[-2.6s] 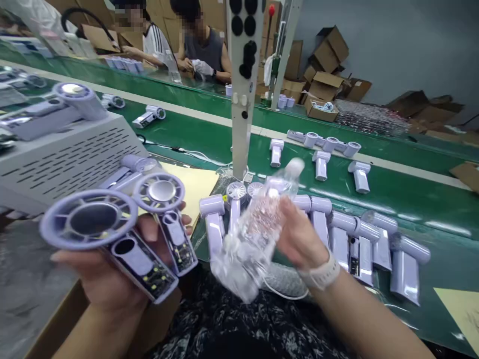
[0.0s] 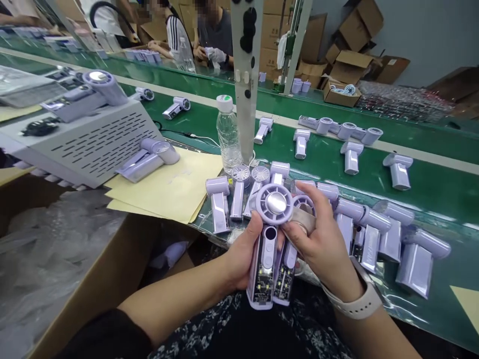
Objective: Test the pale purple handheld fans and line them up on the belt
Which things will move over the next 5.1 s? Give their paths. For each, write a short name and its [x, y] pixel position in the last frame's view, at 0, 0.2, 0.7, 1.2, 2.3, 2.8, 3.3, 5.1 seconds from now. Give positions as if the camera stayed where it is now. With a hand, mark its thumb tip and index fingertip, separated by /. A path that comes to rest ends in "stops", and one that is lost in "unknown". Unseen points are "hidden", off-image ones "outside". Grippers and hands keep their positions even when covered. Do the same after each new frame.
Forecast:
pale purple handheld fan: [268, 242] [259, 242] [254, 236] [259, 245] hidden hidden [111, 187] [81, 202]
pale purple handheld fan: [290, 254] [284, 250] [282, 243] [278, 261] hidden hidden [144, 173] [117, 199]
small beige wiping cloth: [302, 219] [302, 233] [307, 224] [298, 231] [286, 196] [282, 202] [282, 202] hidden
pale purple handheld fan: [399, 170] [399, 170] [399, 170] [399, 170] [399, 170] [349, 162] [296, 153] hidden
pale purple handheld fan: [301, 143] [301, 143] [301, 143] [301, 143] [301, 143] [301, 143] [301, 143] [180, 180]
pale purple handheld fan: [263, 129] [263, 129] [263, 129] [263, 129] [263, 129] [263, 129] [263, 129] [204, 159]
left hand: [250, 209]/[277, 248] [245, 211]/[272, 249] [242, 207]/[267, 245] [247, 224]/[270, 259] unknown
right hand: [283, 217]/[296, 185] [289, 231]/[287, 191] [314, 212]/[313, 211] [308, 205]/[288, 204] [296, 176]/[297, 165] unknown

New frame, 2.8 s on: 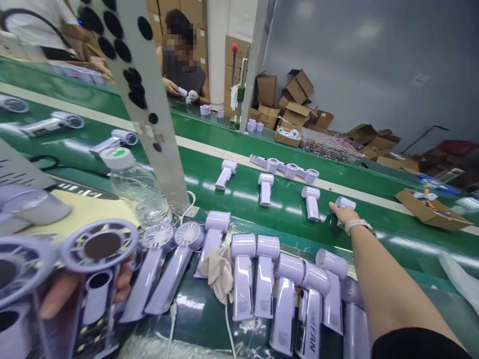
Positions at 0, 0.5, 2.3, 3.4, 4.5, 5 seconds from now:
pale purple handheld fan: hidden outside outside [79, 327] outside outside
pale purple handheld fan: [280, 241] [207, 240] hidden hidden hidden hidden
pale purple handheld fan: [266, 188] [266, 188] [44, 281] [38, 248] stops
pale purple handheld fan: [225, 174] [225, 174] [86, 240] [96, 226] stops

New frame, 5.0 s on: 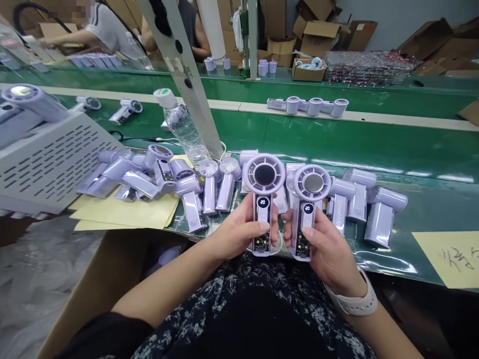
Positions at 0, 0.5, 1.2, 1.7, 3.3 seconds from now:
pale purple handheld fan: [263, 202] [251, 205] [258, 207] [270, 215] [283, 212]
pale purple handheld fan: [308, 209] [298, 210] [312, 214] [329, 219] [323, 224]
left hand: [274, 226]/[273, 208] [264, 213]/[262, 206] [276, 217]/[268, 198] [261, 212]/[269, 191] [282, 218]/[275, 206]
right hand: [301, 223]/[292, 215] [296, 214]/[286, 216] [319, 211]/[297, 220] [337, 209]/[314, 211] [334, 217]/[308, 205]

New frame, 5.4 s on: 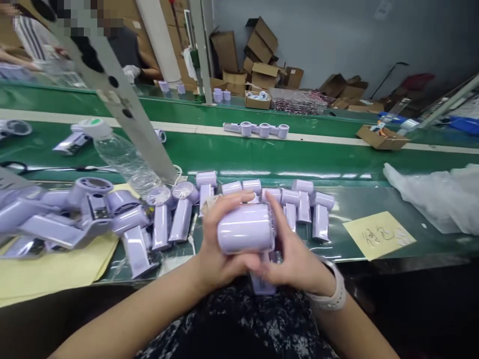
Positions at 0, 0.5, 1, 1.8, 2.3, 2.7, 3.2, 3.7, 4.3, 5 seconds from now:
pale purple handheld fan: [247, 231] [365, 189] [371, 205] hidden hidden hidden hidden hidden hidden hidden
pale purple handheld fan: [266, 271] [383, 191] [383, 202] hidden hidden hidden hidden hidden hidden hidden
small beige wiping cloth: [209, 205] [209, 205] [209, 205] [209, 205] [209, 205] [209, 205] [209, 205] [212, 211] [216, 214] [220, 219]
pale purple handheld fan: [135, 239] [141, 236] [96, 226] [74, 235] [107, 228] [102, 233] [88, 237] [66, 225] [154, 258] [103, 257]
pale purple handheld fan: [321, 214] [321, 214] [322, 210] [137, 206] [162, 203] [162, 206] [156, 207] [122, 202] [201, 249] [172, 227]
white charging cable: hidden [220, 278] [220, 278] [196, 271] [197, 270] [204, 292] [206, 264] [226, 284] stops
left hand: [270, 267]/[251, 197] [150, 234]/[127, 213] [140, 241]/[138, 225] [23, 233]/[124, 226] [72, 229]/[155, 224] [58, 237]/[153, 229] [41, 239]/[145, 233] [12, 237]/[119, 221] [111, 255]/[185, 264] [76, 256]/[142, 253]
right hand: [242, 271]/[265, 188] [362, 195]/[377, 186] [312, 197]/[329, 181] [179, 262]/[180, 262] [177, 256]/[184, 275] [171, 263]/[177, 282] [180, 250]/[190, 275] [191, 233]/[192, 239] unknown

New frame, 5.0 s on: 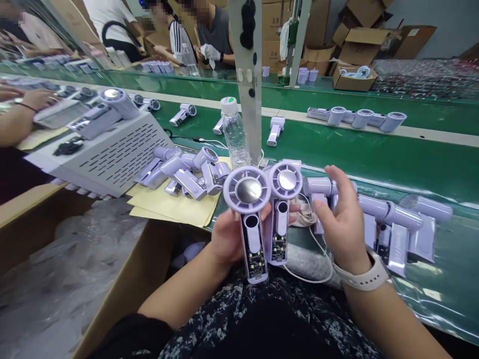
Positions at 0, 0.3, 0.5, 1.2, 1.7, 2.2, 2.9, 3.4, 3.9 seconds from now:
pale purple handheld fan: [251, 219] [273, 210] [285, 204] [294, 210] [287, 211] [289, 210] [284, 207] [278, 208] [258, 221]
pale purple handheld fan: [282, 207] [312, 194] [330, 206] [335, 215] [338, 222] [336, 223] [336, 220] [326, 217] [296, 215]
right hand: [305, 198]/[318, 170] [300, 237]/[300, 202] [327, 226]/[319, 211] [331, 231]/[330, 216] [334, 232]/[328, 219] [332, 233]/[329, 222] [331, 227]/[327, 217] [321, 223]/[318, 221] [299, 223]/[290, 196]

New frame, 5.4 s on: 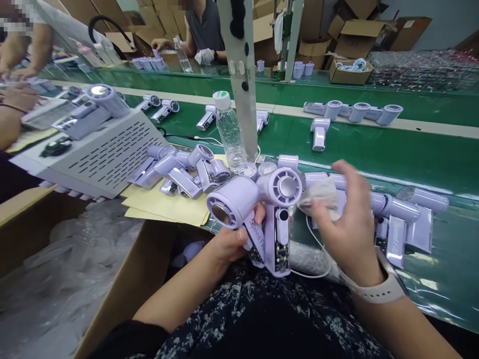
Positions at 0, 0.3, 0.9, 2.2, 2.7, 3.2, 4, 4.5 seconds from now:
small beige wiping cloth: [320, 197] [331, 201] stops
pale purple handheld fan: [241, 214] [260, 201] [297, 209] [311, 216] [319, 259] [327, 260] [339, 260] [251, 217]
pale purple handheld fan: [281, 214] [297, 201] [349, 221] [350, 224] [392, 272] outside [416, 271] outside
left hand: [241, 236]/[257, 226] [262, 213]/[274, 204] [286, 181]/[294, 195] [312, 212]/[301, 194] [322, 240]/[316, 229] unknown
right hand: [303, 197]/[322, 162] [301, 218]/[292, 199] [357, 222]/[334, 211] [359, 208]/[344, 191] [349, 282]/[411, 225] [456, 268]/[470, 222] [364, 271]/[396, 239] outside

